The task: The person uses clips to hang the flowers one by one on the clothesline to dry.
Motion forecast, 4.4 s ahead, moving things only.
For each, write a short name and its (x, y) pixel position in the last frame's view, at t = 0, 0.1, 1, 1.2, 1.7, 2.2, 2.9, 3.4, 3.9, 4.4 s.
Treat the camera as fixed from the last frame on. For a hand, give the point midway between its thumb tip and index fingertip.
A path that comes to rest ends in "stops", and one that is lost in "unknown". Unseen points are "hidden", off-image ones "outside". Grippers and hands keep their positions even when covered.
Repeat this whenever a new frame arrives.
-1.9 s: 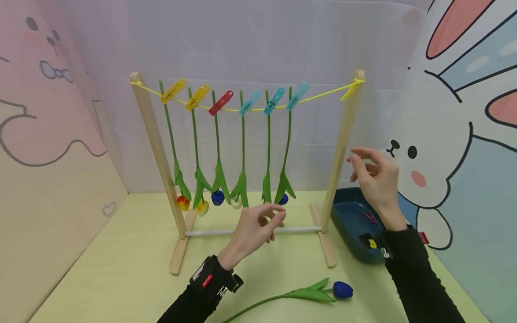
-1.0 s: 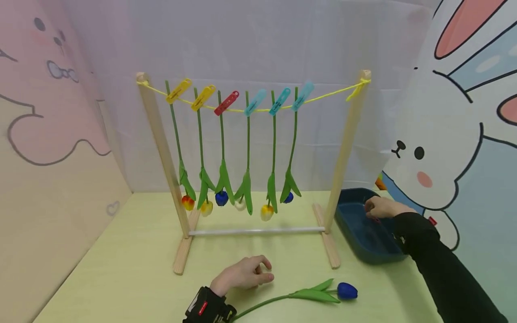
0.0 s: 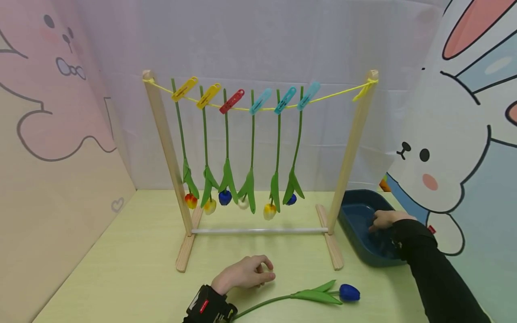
dark purple clothespin: hidden hidden (382, 211) (375, 213) (353, 230) (339, 233) (341, 232) stops
left hand: (273, 276) (273, 276) (273, 276) (273, 276) (273, 276) (274, 278) (274, 279) (275, 286) (273, 304) (270, 307)
right hand: (369, 227) (372, 229) (376, 203) (369, 205) (341, 214) (329, 221) (332, 220) (335, 214) stops

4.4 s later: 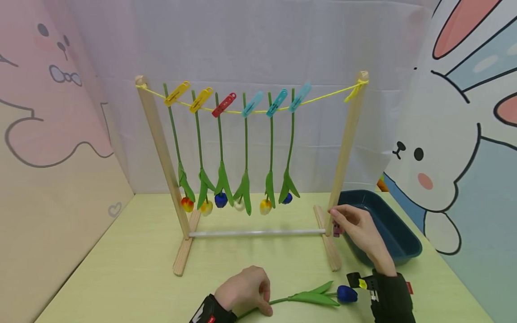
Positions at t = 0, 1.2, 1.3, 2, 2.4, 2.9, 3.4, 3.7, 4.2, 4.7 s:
blue tulip with green stem: (291, 298) (291, 290) (290, 288) (286, 260) (287, 252) (287, 254) (285, 252) (284, 248) (283, 242) (291, 228)
dark purple clothespin: (336, 229) (337, 229) (337, 228) (338, 229) (338, 229) (338, 229) (339, 228) (339, 227) (337, 216) (340, 198)
left hand: (267, 309) (268, 294) (268, 292) (263, 262) (264, 252) (269, 249) (270, 241) (267, 238) (271, 225) (290, 216)
right hand: (330, 213) (331, 213) (331, 214) (333, 213) (332, 212) (333, 212) (334, 211) (334, 211) (339, 201) (344, 188)

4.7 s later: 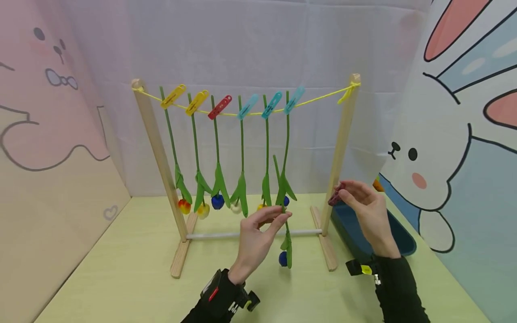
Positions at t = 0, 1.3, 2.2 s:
blue tulip with green stem: (287, 228) (311, 182) (312, 165)
dark purple clothespin: (335, 197) (339, 110) (327, 90)
left hand: (286, 216) (312, 166) (315, 145)
right hand: (339, 188) (348, 97) (336, 73)

